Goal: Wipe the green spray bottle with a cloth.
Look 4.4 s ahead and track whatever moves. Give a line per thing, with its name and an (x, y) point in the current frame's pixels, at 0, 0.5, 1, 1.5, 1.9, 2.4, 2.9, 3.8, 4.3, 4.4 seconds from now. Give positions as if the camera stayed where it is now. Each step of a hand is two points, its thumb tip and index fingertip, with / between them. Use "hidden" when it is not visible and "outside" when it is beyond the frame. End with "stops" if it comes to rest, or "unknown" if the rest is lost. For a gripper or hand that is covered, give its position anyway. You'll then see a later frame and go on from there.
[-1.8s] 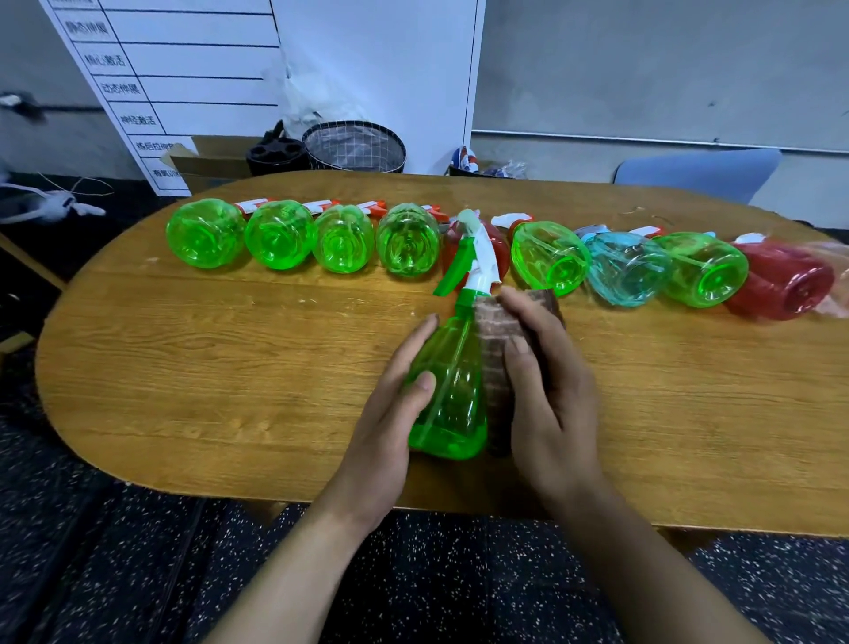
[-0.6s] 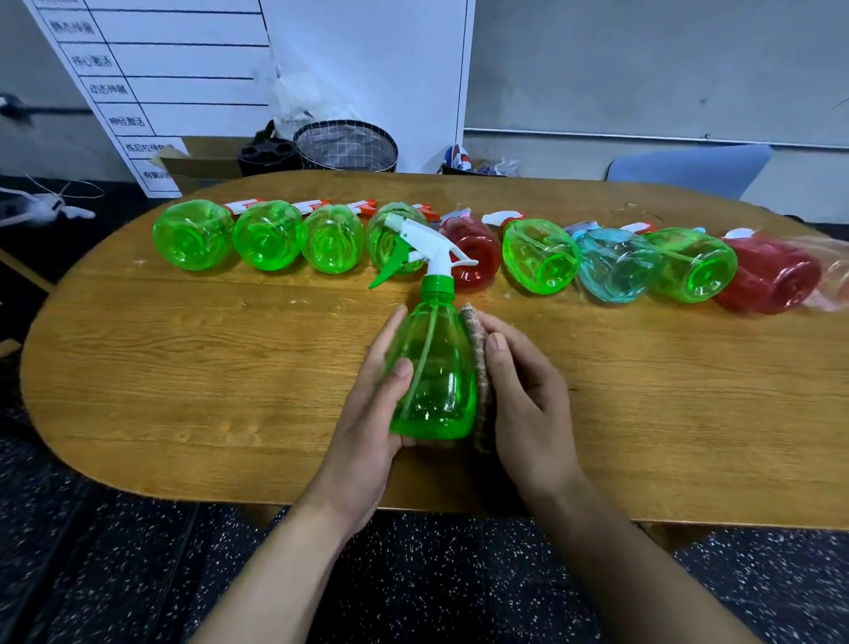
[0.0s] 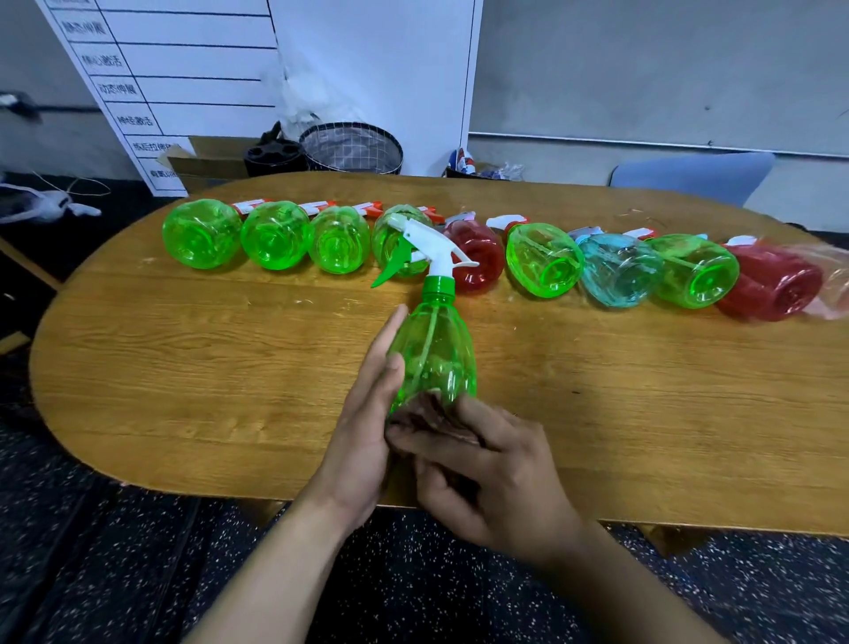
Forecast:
green spray bottle with green trigger: (434, 352) (429, 354) (442, 375) (439, 374) (430, 347) (442, 358) (433, 347) (443, 371) (429, 355) (439, 375)
brown patterned cloth: (431, 416) (460, 367) (494, 325) (495, 336) (425, 407) (502, 359) (433, 413) (506, 341) (470, 379) (498, 343)
left hand: (410, 361)/(414, 308) (411, 359)/(418, 309) (430, 368)/(437, 321) (425, 363)/(430, 317) (406, 356)/(414, 307) (433, 359)/(421, 303) (411, 355)/(418, 304) (423, 360)/(432, 312) (407, 357)/(417, 307) (423, 359)/(430, 312)
right hand: (428, 444)/(400, 419) (451, 403)/(432, 360) (482, 348)/(464, 312) (485, 357)/(468, 319) (430, 438)/(395, 413) (517, 344)/(505, 303) (431, 442)/(401, 416) (498, 356)/(485, 317) (462, 407)/(441, 378) (482, 369)/(469, 331)

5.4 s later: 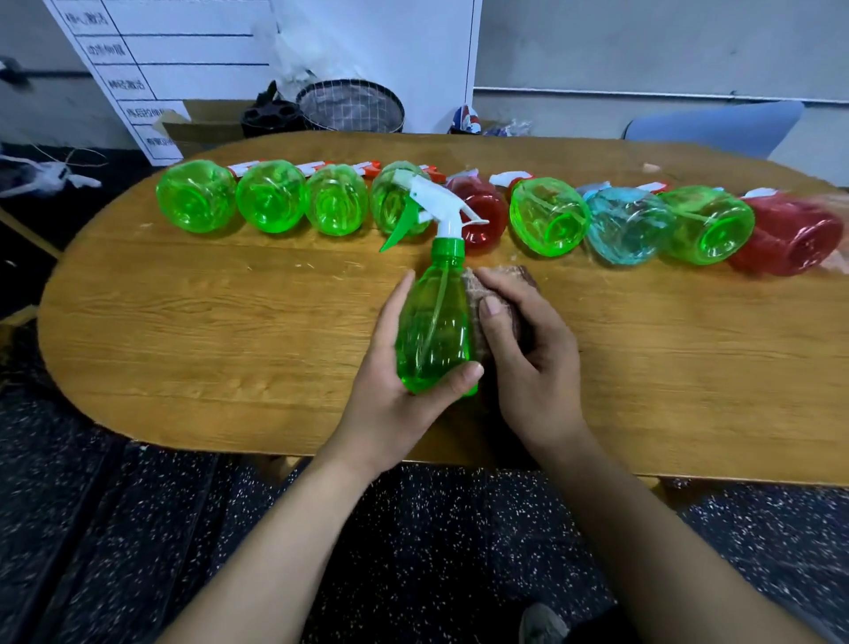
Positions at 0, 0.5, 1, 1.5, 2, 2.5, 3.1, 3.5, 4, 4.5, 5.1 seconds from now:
green spray bottle with green trigger: (436, 319) (465, 333) (470, 331) (471, 332) (475, 335) (481, 342) (486, 340) (496, 345) (482, 341) (477, 336) (475, 332)
brown patterned cloth: (488, 305) (533, 271) (564, 268) (556, 267) (560, 256) (535, 255) (573, 243) (590, 234) (524, 260) (560, 265) (546, 266)
left hand: (476, 372)/(416, 281) (478, 383)/(447, 291) (488, 391)/(456, 293) (492, 394)/(463, 292) (501, 399)/(466, 292) (502, 405)/(475, 298) (506, 409)/(481, 299) (511, 414)/(488, 304) (503, 408)/(473, 298) (503, 401)/(468, 295) (497, 399)/(466, 295)
right hand: (492, 304)/(485, 274) (507, 270)/(501, 246) (538, 253)/(535, 230) (527, 257)/(525, 236) (535, 246)/(536, 224) (512, 249)/(514, 223) (547, 231)/(553, 206) (562, 221)/(569, 194) (504, 268)/(501, 243) (529, 259)/(529, 236) (516, 270)/(512, 246)

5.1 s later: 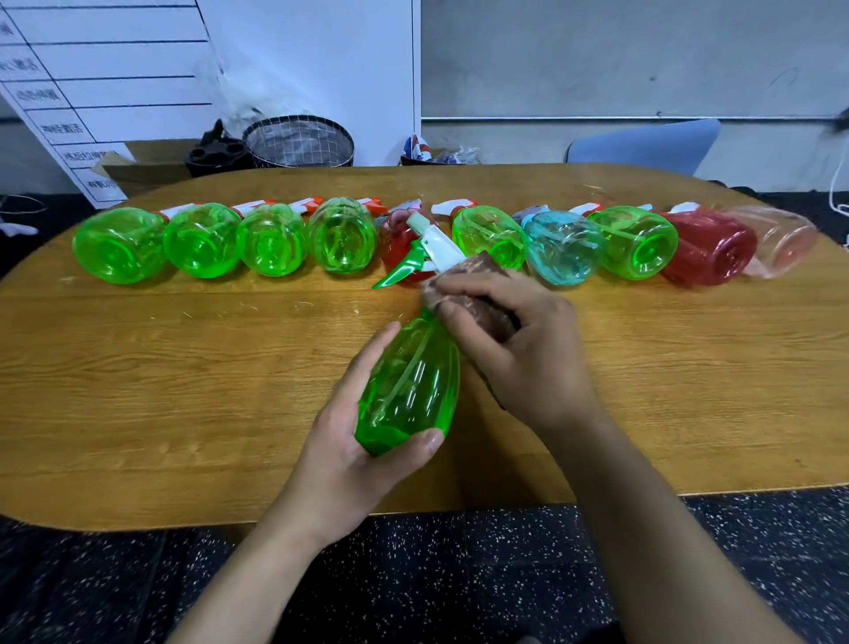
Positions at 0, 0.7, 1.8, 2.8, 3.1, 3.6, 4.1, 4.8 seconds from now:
green spray bottle with green trigger: (414, 370) (412, 370) (352, 338) (365, 360) (372, 358) (375, 362) (396, 376) (410, 391)
brown patterned cloth: (478, 299) (522, 327) (421, 380) (425, 389) (424, 381) (425, 388) (451, 316) (498, 300)
left hand: (442, 439)/(403, 333) (436, 444)/(404, 340) (376, 378)/(331, 309) (396, 385)/(349, 315) (369, 368)/(350, 321) (373, 373)/(348, 312) (403, 394)/(378, 324) (420, 414)/(392, 335)
right hand: (448, 305)/(442, 281) (485, 283)/(481, 278) (411, 330)/(395, 339) (421, 338)/(408, 333) (426, 335)/(416, 329) (433, 346)/(422, 326) (424, 328)/(427, 288) (462, 300)/(465, 271)

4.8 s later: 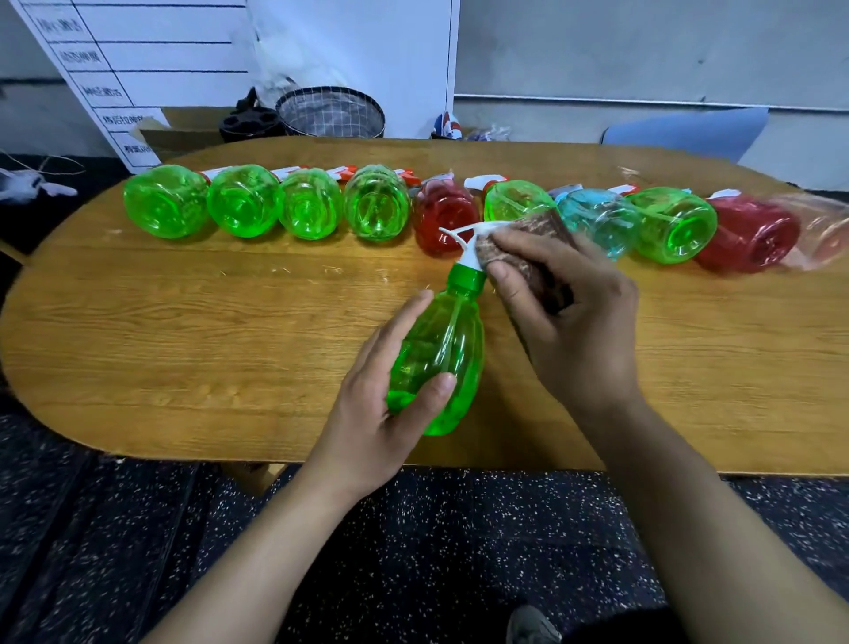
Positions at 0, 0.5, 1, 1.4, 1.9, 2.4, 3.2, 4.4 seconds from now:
green spray bottle with green trigger: (442, 349) (446, 342) (455, 336) (452, 336) (450, 333) (443, 329) (447, 329) (398, 280)
brown patterned cloth: (533, 266) (525, 257) (545, 256) (535, 255) (571, 255) (551, 266) (580, 258) (471, 315)
left hand: (451, 369)/(426, 296) (456, 368)/(437, 290) (462, 364)/(444, 288) (460, 363)/(442, 287) (456, 357)/(440, 284) (446, 351)/(431, 283) (454, 350)/(430, 280) (457, 379)/(379, 233)
right hand: (498, 264)/(503, 236) (490, 257)/(493, 233) (517, 248)/(519, 223) (503, 254)/(505, 228) (541, 243)/(544, 221) (524, 265)/(523, 247) (563, 232)/(566, 214) (459, 256)/(449, 247)

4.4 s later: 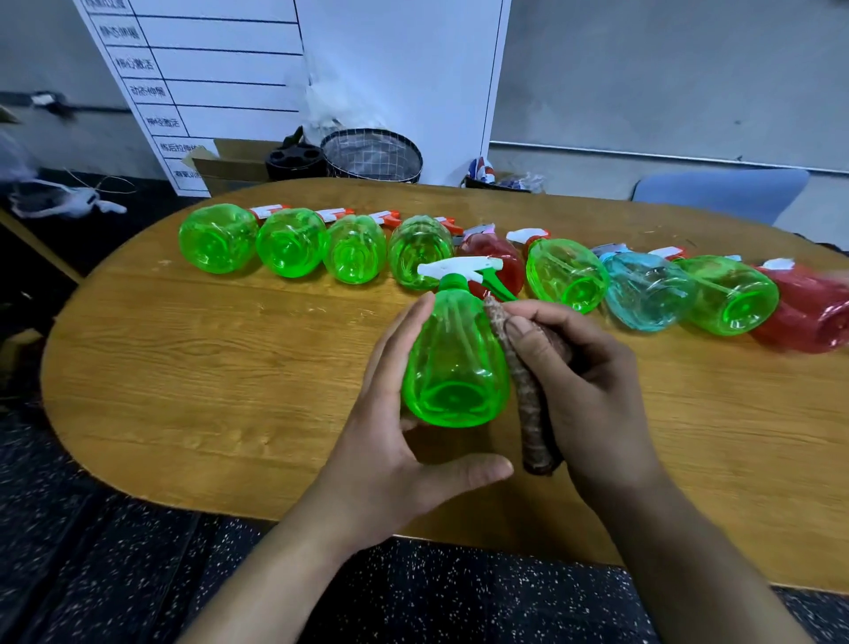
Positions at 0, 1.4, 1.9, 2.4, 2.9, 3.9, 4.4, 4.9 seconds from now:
green spray bottle with green trigger: (455, 352) (392, 335) (410, 354) (400, 346) (402, 346) (409, 332) (408, 326) (378, 342)
brown patterned cloth: (527, 392) (432, 380) (478, 336) (465, 364) (444, 371) (488, 392) (475, 408) (442, 410)
left hand: (514, 467)/(436, 300) (395, 390)/(364, 290) (444, 402)/(395, 299) (437, 386)/(379, 289) (417, 385)/(382, 290) (457, 399)/(406, 302) (431, 390)/(444, 336) (410, 382)/(335, 290)
right hand: (517, 328)/(506, 317) (417, 399)/(411, 381) (455, 346)/(454, 323) (445, 375)/(442, 359) (424, 382)/(419, 368) (481, 334)/(476, 328) (472, 355)/(463, 352) (434, 359)/(428, 356)

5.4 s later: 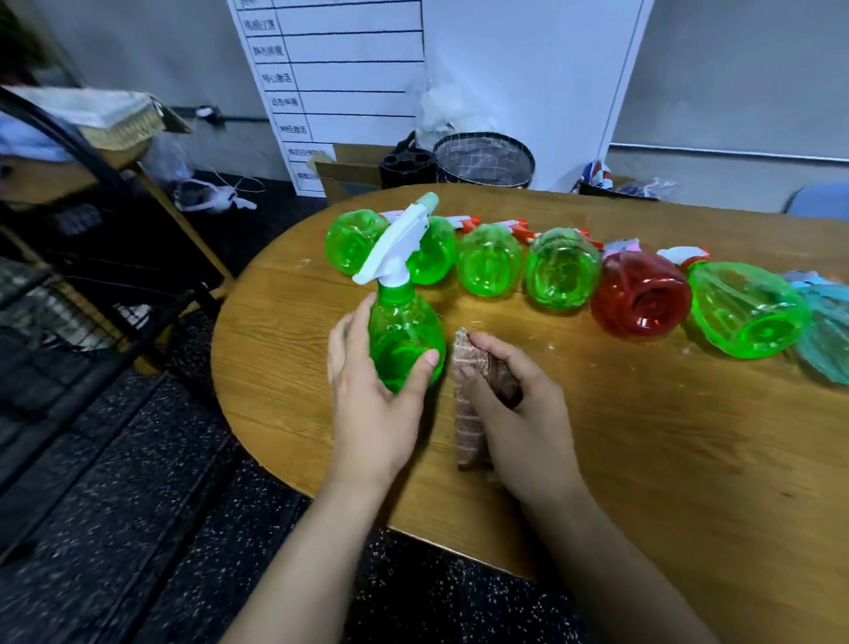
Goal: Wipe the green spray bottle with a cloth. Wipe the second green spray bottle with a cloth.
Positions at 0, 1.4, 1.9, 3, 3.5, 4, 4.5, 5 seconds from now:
green spray bottle with green trigger: (403, 335) (284, 265) stops
brown patterned cloth: (474, 396) (463, 344) (478, 341) (822, 494) (726, 485) (758, 414) (626, 472) (722, 396)
green spray bottle with orange trigger: (356, 242) (356, 242) (368, 222) (765, 424) (682, 437) (698, 466) (639, 426) (667, 469)
left hand: (433, 355)/(374, 295) (392, 258)/(364, 196) (372, 255)/(363, 185) (763, 479)/(705, 384) (709, 498)/(637, 376) (724, 502)/(657, 385) (569, 432)/(616, 384) (621, 448)/(641, 383)
right hand: (466, 371)/(470, 339) (465, 337)/(474, 288) (482, 330)/(495, 285) outside/(818, 402) (757, 431)/(716, 399) (759, 414)/(728, 373) (620, 500)/(580, 472) (704, 426)/(665, 385)

